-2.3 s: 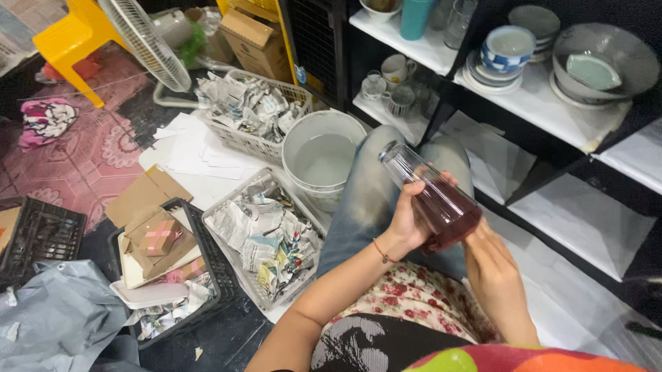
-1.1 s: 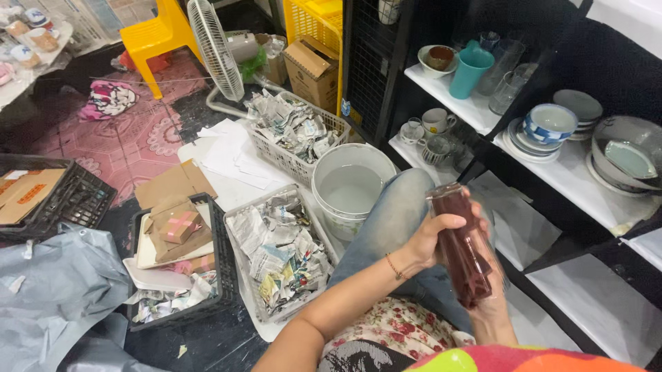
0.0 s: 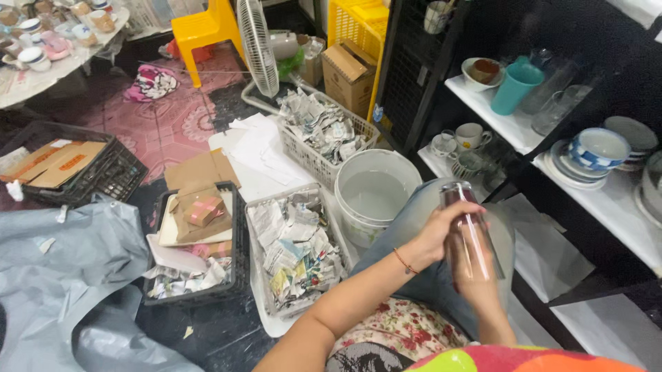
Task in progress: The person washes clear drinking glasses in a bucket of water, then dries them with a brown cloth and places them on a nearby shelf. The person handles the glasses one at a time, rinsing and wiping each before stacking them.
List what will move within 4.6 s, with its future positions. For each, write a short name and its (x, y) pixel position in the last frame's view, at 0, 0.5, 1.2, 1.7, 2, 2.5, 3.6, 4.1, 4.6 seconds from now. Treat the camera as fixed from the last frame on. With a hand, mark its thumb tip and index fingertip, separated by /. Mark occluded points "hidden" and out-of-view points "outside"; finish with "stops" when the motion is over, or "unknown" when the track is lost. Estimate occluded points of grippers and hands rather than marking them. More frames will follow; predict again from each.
tall clear ribbed glass: (470, 231) (501, 170) (477, 185) (465, 171) (472, 188) (458, 175) (485, 182) (489, 185) (493, 188)
brown cloth: (468, 222) (501, 152) (513, 238) (591, 275) (499, 247) (450, 247) (480, 187) (487, 193) (521, 219)
left hand: (474, 204)/(481, 208) (507, 140)/(516, 138) (454, 156)/(470, 127) (439, 133)/(450, 124) (441, 145)/(468, 139) (427, 138)/(453, 125) (477, 160)/(484, 142) (478, 153)/(487, 144) (480, 155)/(492, 146)
right hand: (466, 239)/(464, 222) (482, 198)/(491, 167) (544, 245)/(516, 218) (643, 304)/(621, 257) (511, 246)/(527, 230) (467, 239)/(459, 225) (481, 198)/(477, 169) (490, 210)/(492, 186) (507, 222)/(526, 219)

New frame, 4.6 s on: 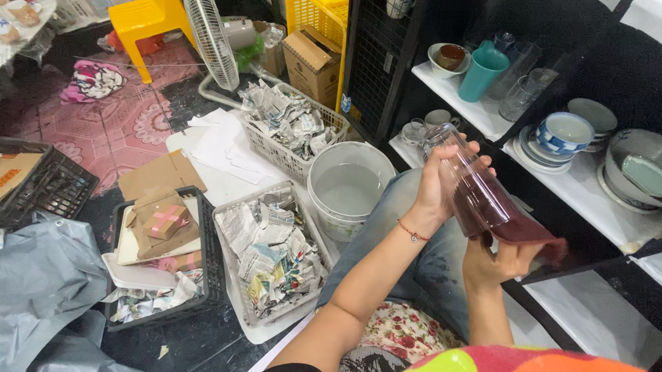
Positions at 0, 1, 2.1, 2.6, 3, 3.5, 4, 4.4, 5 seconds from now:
tall clear ribbed glass: (465, 182) (466, 177) (493, 197) (492, 204) (473, 197) (473, 192) (481, 196) (474, 203) (478, 210)
brown cloth: (494, 212) (460, 169) (474, 181) (505, 218) (530, 270) (490, 235) (512, 251) (520, 249) (517, 264)
left hand: (452, 148)/(463, 138) (450, 148)/(456, 134) (472, 166)/(485, 165) (473, 165)/(487, 170) (450, 161)/(462, 160) (455, 161)/(473, 156) (478, 170)/(481, 164) (466, 180)/(479, 156) (462, 167)/(477, 149)
right hand: (481, 216)/(499, 212) (458, 202)/(448, 181) (486, 211)/(484, 181) (544, 251)/(548, 249) (595, 248)/(579, 229) (515, 237)/(509, 198) (522, 230)/(527, 202) (499, 218)/(509, 198) (555, 246)/(529, 203)

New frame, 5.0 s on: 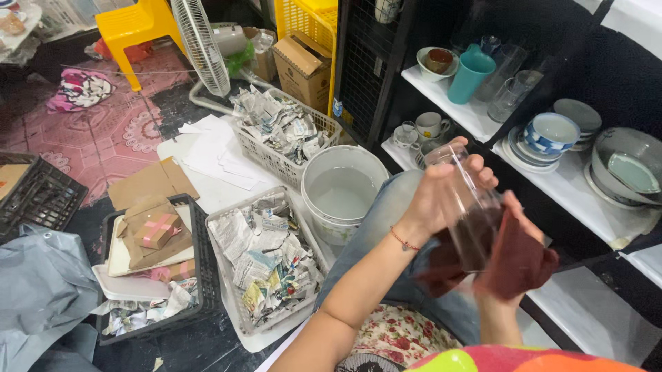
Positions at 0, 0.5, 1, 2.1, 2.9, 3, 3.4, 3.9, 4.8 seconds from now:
tall clear ribbed glass: (468, 207) (509, 221) outside outside outside outside outside outside hidden
brown cloth: (507, 258) (519, 276) outside outside outside outside outside outside (406, 240)
left hand: (450, 165)/(464, 147) (503, 189)/(516, 193) (605, 320)/outside outside outside outside outside outside (372, 186)/(367, 186)
right hand: (543, 239)/(516, 198) (516, 252)/(539, 243) outside outside outside outside outside outside (418, 208)/(417, 203)

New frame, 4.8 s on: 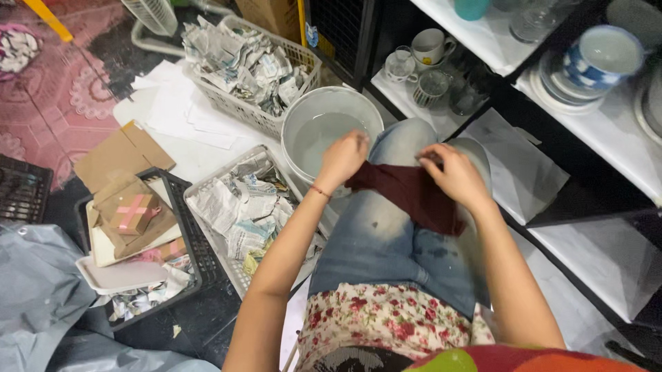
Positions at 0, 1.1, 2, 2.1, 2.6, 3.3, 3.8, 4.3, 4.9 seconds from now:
brown cloth: (412, 192) (395, 170) stops
clear drinking glass: (468, 95) (467, 76) (405, 84) (376, 86) (330, 114) (340, 120) (337, 119) (345, 128) (346, 129)
left hand: (368, 139)/(362, 139) (454, 98)/(461, 75) (393, 105)/(397, 92) (368, 109)/(370, 96) (336, 118)/(323, 131) (344, 130)/(329, 133) (346, 134)/(340, 137) (345, 142)/(338, 139) (350, 143)/(349, 144)
right hand: (424, 162)/(423, 155) (474, 82)/(489, 64) (396, 101)/(404, 103) (373, 105)/(382, 104) (337, 127)/(336, 124) (348, 134)/(343, 131) (344, 125)/(344, 126) (355, 132)/(361, 129) (355, 128)/(356, 123)

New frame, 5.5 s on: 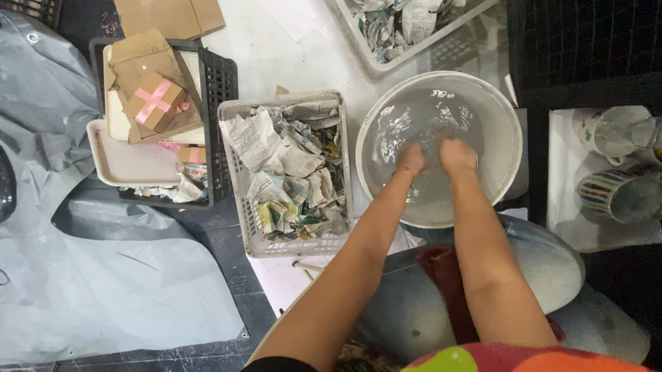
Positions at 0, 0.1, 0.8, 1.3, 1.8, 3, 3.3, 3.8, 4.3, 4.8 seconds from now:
clear drinking glass: (434, 147) (431, 144) (434, 142) (440, 142) (422, 146) (421, 140) (421, 142) (423, 153) (432, 144) (423, 148)
left hand: (421, 153)/(421, 152) (419, 152)/(417, 145) (424, 143)/(416, 142) (437, 145)/(436, 124) (398, 126)/(400, 128) (407, 110)/(416, 121) (401, 116)/(413, 120) (411, 122)/(418, 124) (417, 122)/(424, 127) (425, 124)/(429, 128)
right hand: (442, 150)/(439, 140) (440, 148)/(438, 143) (441, 150)/(440, 147) (450, 147)/(451, 141) (436, 145)/(444, 141) (419, 165)/(404, 142) (410, 157)/(400, 142) (408, 155)/(407, 148) (411, 132)/(406, 131) (413, 139)/(412, 131)

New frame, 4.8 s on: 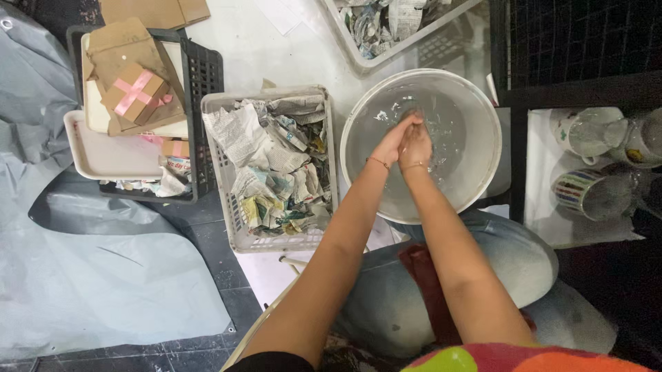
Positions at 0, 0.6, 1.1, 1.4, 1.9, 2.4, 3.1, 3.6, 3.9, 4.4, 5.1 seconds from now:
clear drinking glass: (415, 143) (412, 134) (414, 139) (414, 135) (414, 130) (411, 133) (405, 136) (401, 130) (400, 125) (413, 116) (421, 131)
left hand: (418, 119)/(422, 123) (401, 111)/(411, 113) (413, 115)/(417, 121) (407, 113)/(410, 118) (411, 108)/(413, 106) (408, 108)/(408, 104) (392, 104)/(409, 118) (384, 107)/(385, 109) (388, 101)/(381, 103) (427, 115)/(407, 98) (389, 110)/(393, 117)
right hand: (405, 134)/(404, 125) (400, 123)/(395, 111) (404, 138)/(406, 127) (403, 127)/(396, 123) (403, 128)/(400, 116) (403, 133)/(399, 108) (411, 129)/(402, 122) (445, 123)/(428, 127) (442, 122)/(427, 131) (402, 143)/(423, 110) (433, 121)/(468, 116)

